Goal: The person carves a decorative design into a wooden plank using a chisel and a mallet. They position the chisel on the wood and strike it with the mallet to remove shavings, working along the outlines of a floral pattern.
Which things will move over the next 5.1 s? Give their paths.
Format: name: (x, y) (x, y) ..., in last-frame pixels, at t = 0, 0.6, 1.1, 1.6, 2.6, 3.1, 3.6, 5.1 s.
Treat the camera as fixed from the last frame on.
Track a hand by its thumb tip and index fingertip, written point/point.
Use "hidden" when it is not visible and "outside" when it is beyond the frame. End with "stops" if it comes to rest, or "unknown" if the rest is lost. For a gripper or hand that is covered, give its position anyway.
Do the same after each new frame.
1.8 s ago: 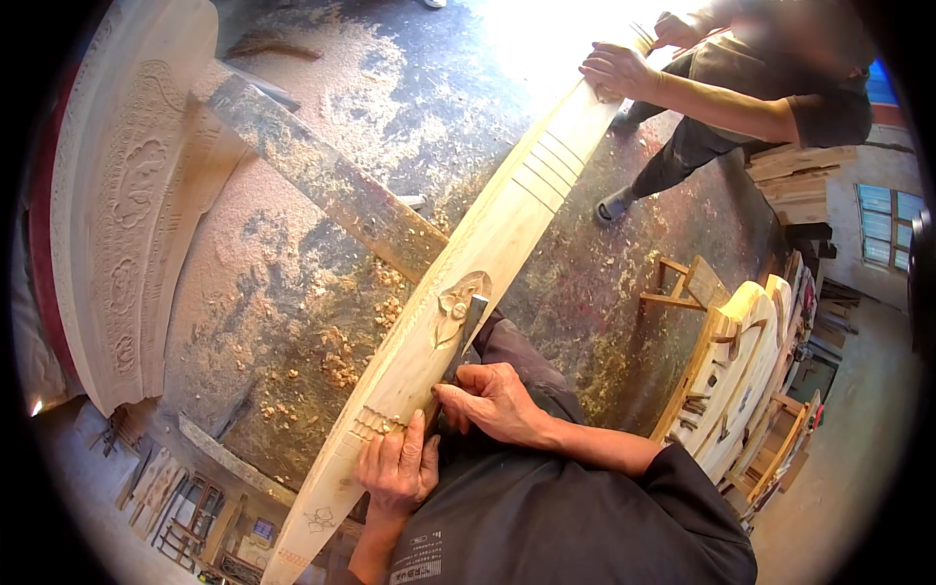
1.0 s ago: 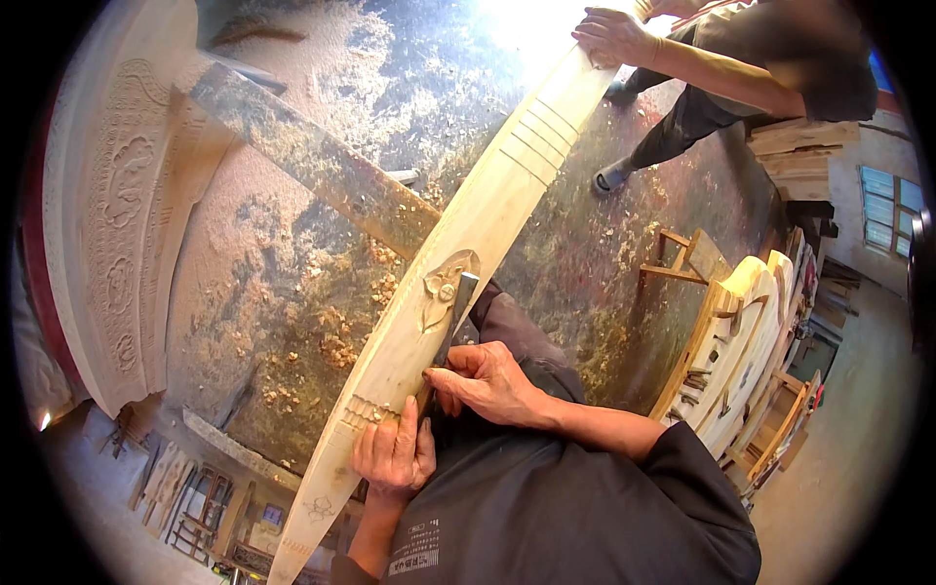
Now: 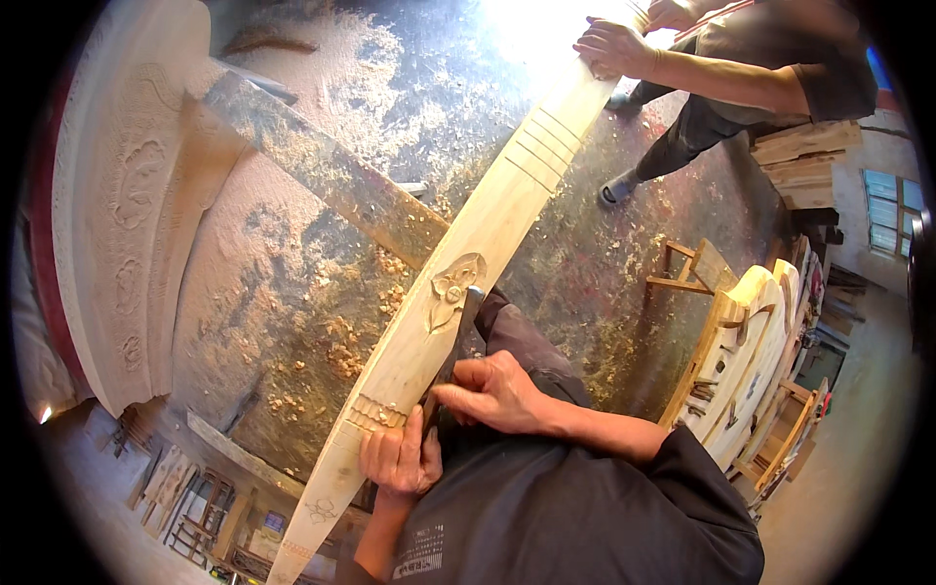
wood-handled carving chisel: (450, 361) (457, 316) (606, 262) (572, 280) (545, 196) (540, 182) (539, 187) (537, 193)
left hand: (430, 423)/(416, 402) (420, 375)/(403, 337) (555, 303)/(535, 226) (562, 295)/(575, 256) (561, 190)/(560, 154) (554, 176)/(546, 142) (553, 176)/(544, 154) (553, 177)/(542, 170)
right hand: (436, 390)/(469, 403) (478, 325)/(478, 301) (643, 231)/(604, 225) (648, 249)/(636, 245) (595, 162)/(573, 155) (584, 144)/(562, 142) (582, 140)/(563, 142) (576, 151)/(560, 152)

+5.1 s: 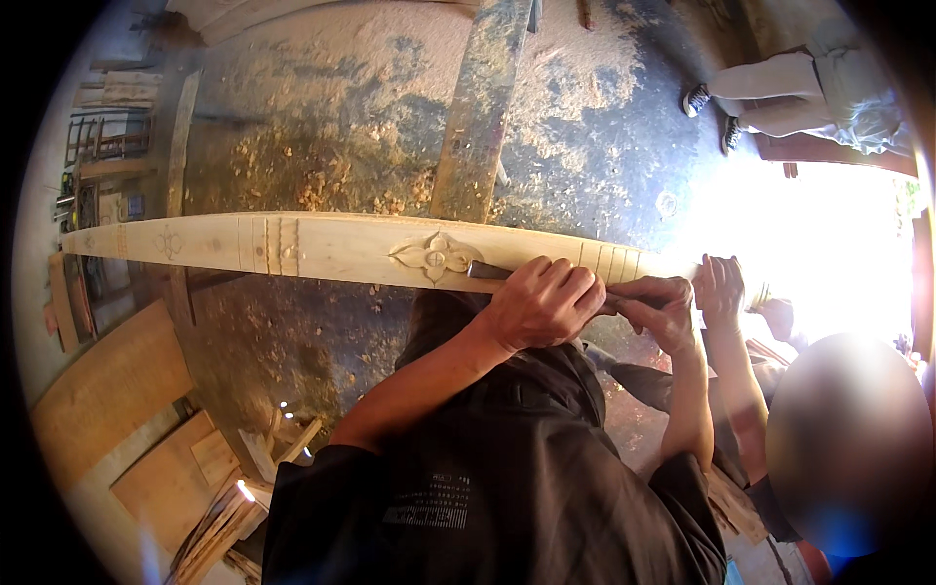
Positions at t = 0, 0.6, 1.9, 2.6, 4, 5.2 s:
right hand: (618, 305)/(609, 290) (616, 310)/(607, 294) (618, 315)/(608, 299) (619, 324)/(613, 308) (622, 319)/(613, 302) (610, 305)/(604, 294)

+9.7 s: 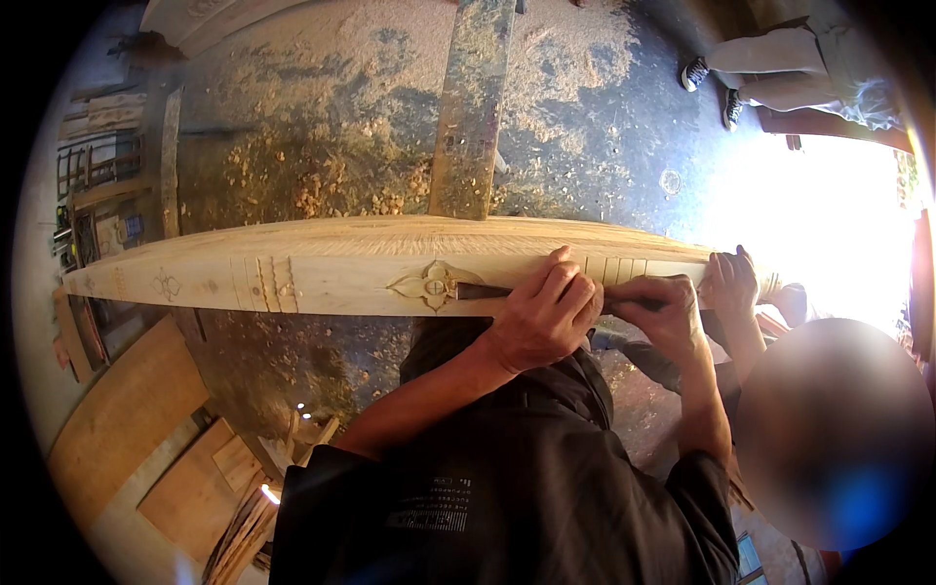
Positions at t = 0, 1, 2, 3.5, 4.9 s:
wood-handled carving chisel: (554, 295) (577, 336) (567, 317) (566, 311) (549, 312)
left hand: (594, 298)/(593, 286) (601, 347)/(615, 331) (587, 325)/(605, 303) (595, 318)/(605, 302) (589, 310)/(610, 293)
right hand: (619, 307)/(611, 294) (630, 360)/(628, 338) (628, 334)/(623, 315) (629, 327)/(621, 309) (606, 328)/(610, 319)

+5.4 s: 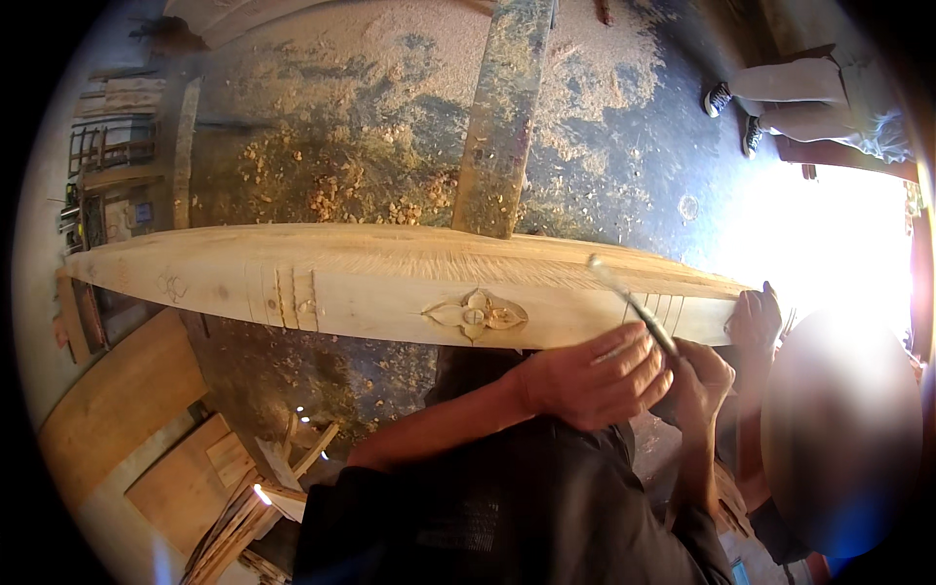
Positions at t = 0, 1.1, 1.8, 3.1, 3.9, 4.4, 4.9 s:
wood-handled carving chisel: (654, 328) (586, 339) (590, 321) (591, 316) (595, 294) (560, 421) (551, 412)
left hand: (645, 385)/(660, 370) (616, 356)/(630, 327) (613, 332)/(626, 311) (614, 332)/(630, 305) (613, 309)/(631, 274) (581, 430)/(609, 416) (557, 423)/(597, 415)
right hand: (672, 354)/(671, 339) (639, 356)/(638, 336) (649, 338)/(646, 313) (651, 331)/(650, 309) (657, 298)/(650, 274) (622, 438)/(622, 412) (586, 447)/(596, 424)

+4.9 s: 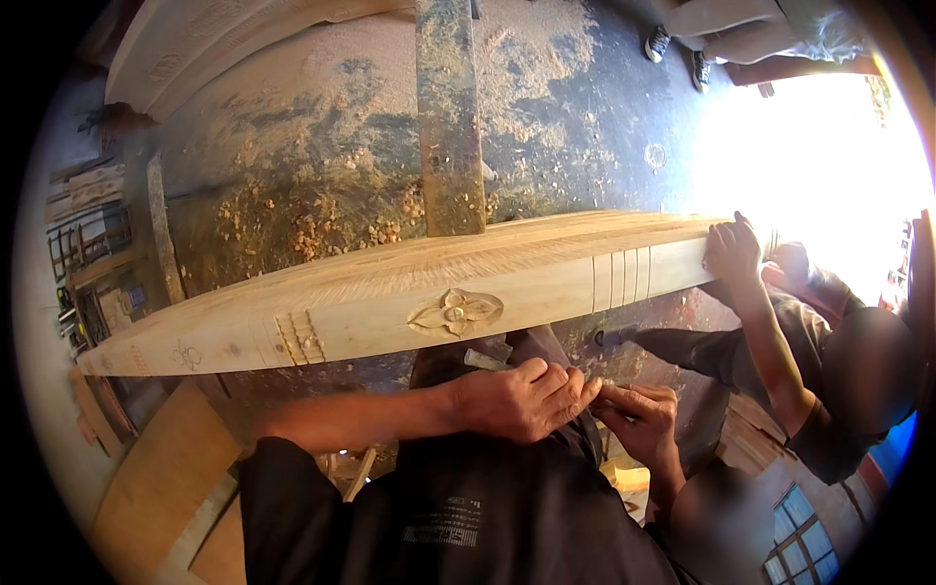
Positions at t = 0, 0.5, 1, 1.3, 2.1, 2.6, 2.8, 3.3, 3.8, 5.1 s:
wood-handled carving chisel: (553, 386) (553, 366) (551, 355) (551, 356) (548, 351) (549, 349) (540, 345) (547, 387) (549, 379) (565, 334)
left hand: (560, 395)/(594, 379) (560, 372)/(593, 355) (561, 369)/(593, 346) (563, 368)/(595, 345) (563, 364)/(586, 340) (564, 359)/(585, 336) (562, 358)/(580, 331) (563, 389)/(589, 382) (555, 386)/(583, 373) (568, 357)/(595, 322)
right hand: (596, 411)/(598, 388) (598, 392)/(595, 368) (602, 381)/(597, 359) (604, 378)/(598, 356) (604, 373)/(597, 352) (605, 368)/(599, 349) (603, 365)/(598, 347) (587, 408)/(586, 385) (590, 405)/(592, 380) (623, 354)/(614, 327)

